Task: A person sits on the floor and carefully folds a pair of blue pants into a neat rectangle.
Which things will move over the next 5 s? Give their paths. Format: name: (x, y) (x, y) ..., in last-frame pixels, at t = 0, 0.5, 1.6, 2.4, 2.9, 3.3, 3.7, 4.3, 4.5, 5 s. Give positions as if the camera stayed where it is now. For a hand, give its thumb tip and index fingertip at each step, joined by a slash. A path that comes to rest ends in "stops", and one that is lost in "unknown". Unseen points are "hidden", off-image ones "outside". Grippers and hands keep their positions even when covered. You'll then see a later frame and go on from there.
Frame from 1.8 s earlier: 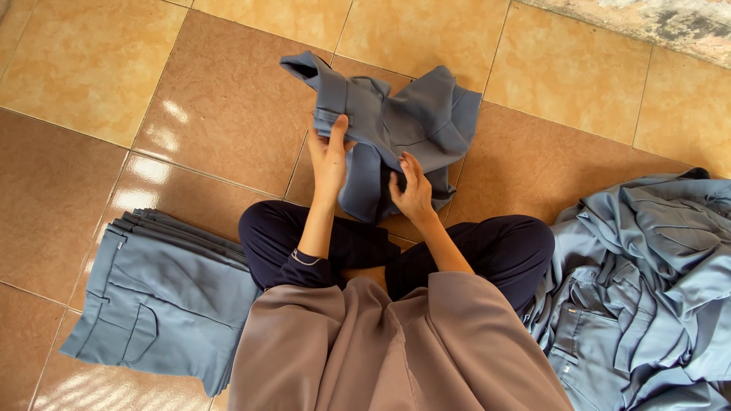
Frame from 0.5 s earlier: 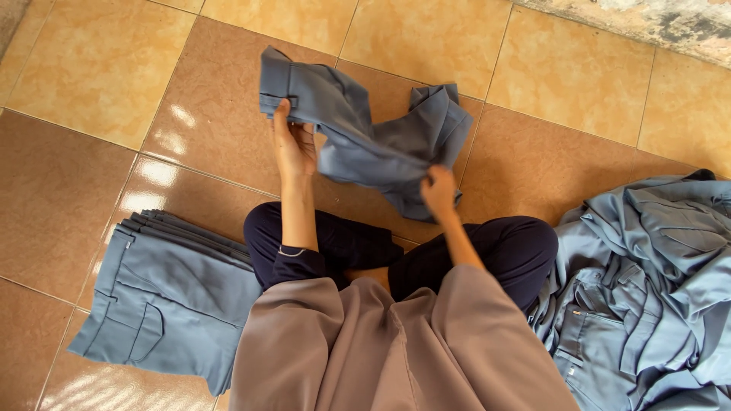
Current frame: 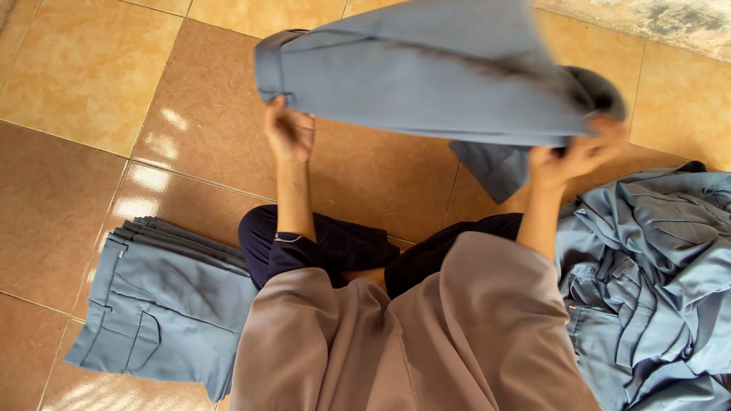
blue pants: (445, 80) (406, 131) (401, 134) (370, 146) (373, 152) (371, 155) (375, 153) (414, 95) (380, 131) (373, 132)
left hand: (283, 99)/(281, 87) (318, 172)/(297, 162) (337, 132)/(335, 133) (275, 104)/(270, 102) (265, 105)/(260, 107) (258, 114)/(262, 123) (282, 131)/(267, 113) (286, 132)/(243, 110) (299, 174)/(275, 160) (318, 170)/(322, 152)
right hand: (550, 132)/(568, 118) (426, 183)/(424, 184) (426, 191)/(432, 182) (443, 183)/(451, 167) (482, 165)/(484, 163) (468, 174)/(474, 173) (487, 164)/(484, 155) (523, 157)/(522, 144) (481, 180)/(480, 176) (481, 189)/(481, 176)

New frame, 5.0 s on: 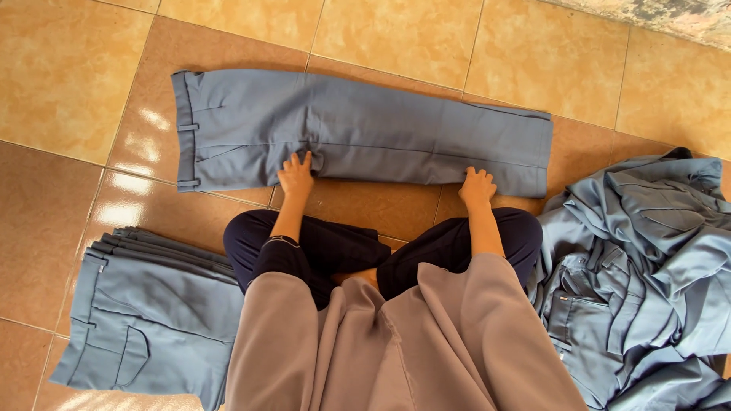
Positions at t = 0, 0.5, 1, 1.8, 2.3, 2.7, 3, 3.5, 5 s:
blue pants: (360, 130) (309, 132) (287, 130) (275, 132) (283, 129) (279, 131) (279, 130) (278, 131) (312, 133)
left hand: (305, 171)/(309, 152) (294, 183)/(273, 145) (294, 175)/(286, 149) (318, 188)/(301, 152) (319, 181)/(304, 152) (313, 179)/(304, 151) (310, 176)/(303, 150) (304, 179)/(301, 152) (320, 191)/(296, 155)
right hand: (469, 185)/(469, 172) (443, 196)/(463, 165) (447, 194)/(469, 166) (449, 174)/(465, 170) (468, 114)/(479, 104) (461, 169)/(470, 165) (461, 169)/(470, 164) (463, 171)/(471, 167) (484, 164)/(485, 172)

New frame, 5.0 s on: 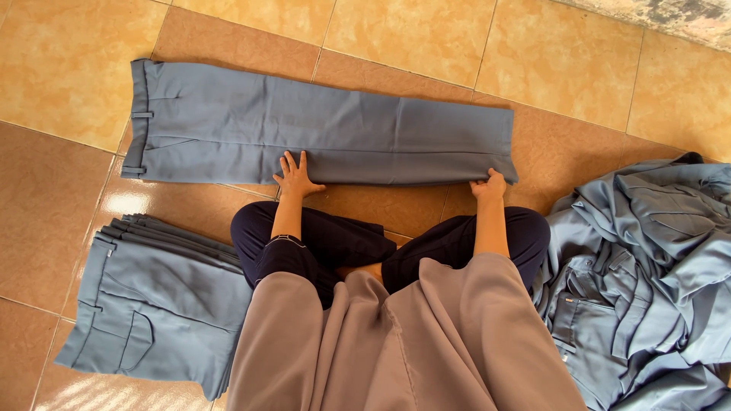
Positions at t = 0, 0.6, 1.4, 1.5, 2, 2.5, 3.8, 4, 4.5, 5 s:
blue pants: (320, 129) (346, 136) (362, 135) (362, 135) (345, 132) (343, 133) (346, 130) (372, 137) (370, 137) (421, 149)
left hand: (326, 188)/(303, 151) (327, 175)/(312, 150) (332, 175)/(324, 159) (332, 175)/(324, 159) (334, 171)/(330, 161) (394, 171)/(384, 166) (342, 167)/(327, 152) (347, 167)/(337, 153) (332, 166)/(302, 152) (355, 184)/(351, 168)
right hand: (492, 165)/(493, 173) (485, 152)/(493, 139) (475, 167)/(475, 155) (468, 163)/(467, 151) (403, 186)/(403, 173) (408, 179)/(412, 167) (469, 153)/(478, 156) (502, 164)/(499, 178) (478, 172)/(481, 180) (524, 177)/(537, 180)

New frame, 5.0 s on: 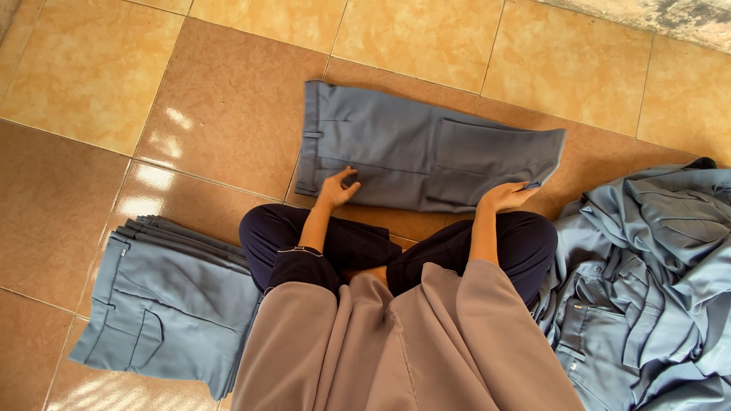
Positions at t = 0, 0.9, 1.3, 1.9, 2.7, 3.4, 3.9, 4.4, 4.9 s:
blue pants: (425, 152) (430, 149) (427, 149) (413, 149) (397, 146) (389, 140) (376, 133) (383, 144) (384, 144)
left hand: (359, 186)/(355, 171) (363, 185)/(351, 165) (365, 182)/(356, 167) (389, 166)/(385, 171) (338, 160)/(327, 155) (345, 171)/(352, 148) (350, 179)/(330, 166) (352, 179)/(340, 169) (355, 175)/(350, 167)
right hand: (530, 179)/(543, 183) (462, 177)/(463, 158) (449, 166)/(450, 146) (403, 191)/(396, 173) (447, 165)/(447, 154) (426, 178)/(433, 182) (428, 174)/(439, 164) (425, 179)/(437, 191) (424, 177)/(426, 180)

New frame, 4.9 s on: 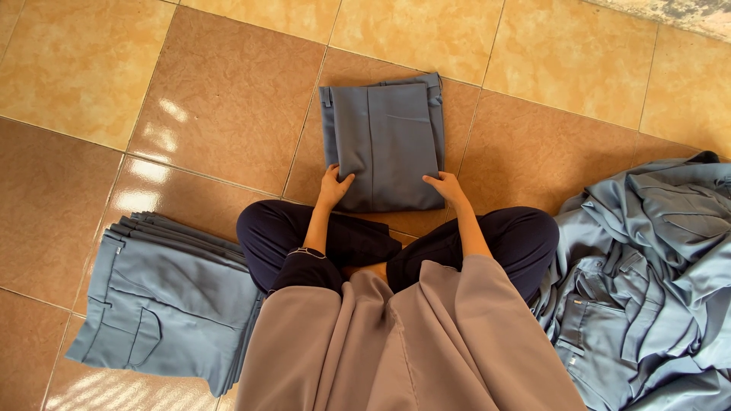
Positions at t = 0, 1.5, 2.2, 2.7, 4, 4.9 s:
blue pants: (383, 144) (384, 141) (383, 143) (444, 127) (395, 130) (393, 132)
left hand: (353, 176)/(348, 168) (355, 182)/(338, 176) (384, 183)/(362, 158) (433, 153)/(438, 160) (341, 171)/(337, 167) (364, 182)/(348, 181)
right hand: (423, 177)/(425, 180) (425, 175)/(434, 174) (429, 178)/(435, 162) (437, 143)/(438, 109) (444, 163)/(458, 154) (427, 174)/(437, 172)

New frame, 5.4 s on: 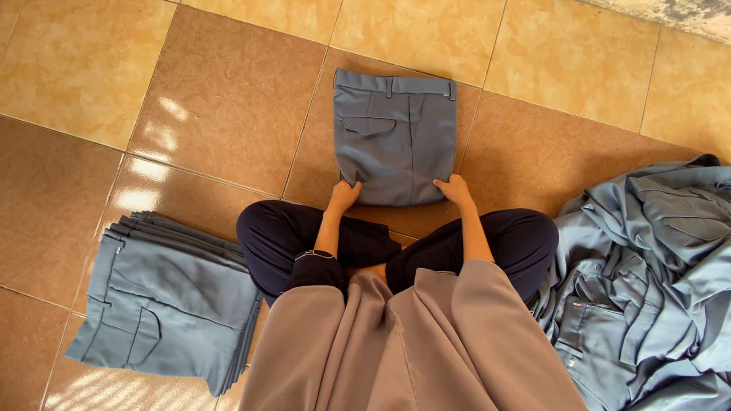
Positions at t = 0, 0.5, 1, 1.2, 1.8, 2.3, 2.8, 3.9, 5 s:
blue pants: (395, 138) (396, 145) (395, 144) (396, 143) (397, 144) (401, 160) (399, 165) (227, 222) (166, 331)
left hand: (362, 182)/(354, 187) (360, 179)/(345, 178) (347, 174)/(338, 173) (343, 172)/(336, 173) (352, 180)/(330, 164) (353, 169)/(341, 164) (353, 167)/(352, 164) (172, 292)/(183, 280) (184, 394)/(186, 388)
right hand: (433, 183)/(444, 182) (440, 178)/(449, 174) (445, 172)/(452, 171) (454, 167)/(457, 166) (440, 178)/(453, 167) (434, 166)/(447, 171) (435, 167)/(442, 164) (295, 200)/(308, 213) (213, 295)/(207, 267)

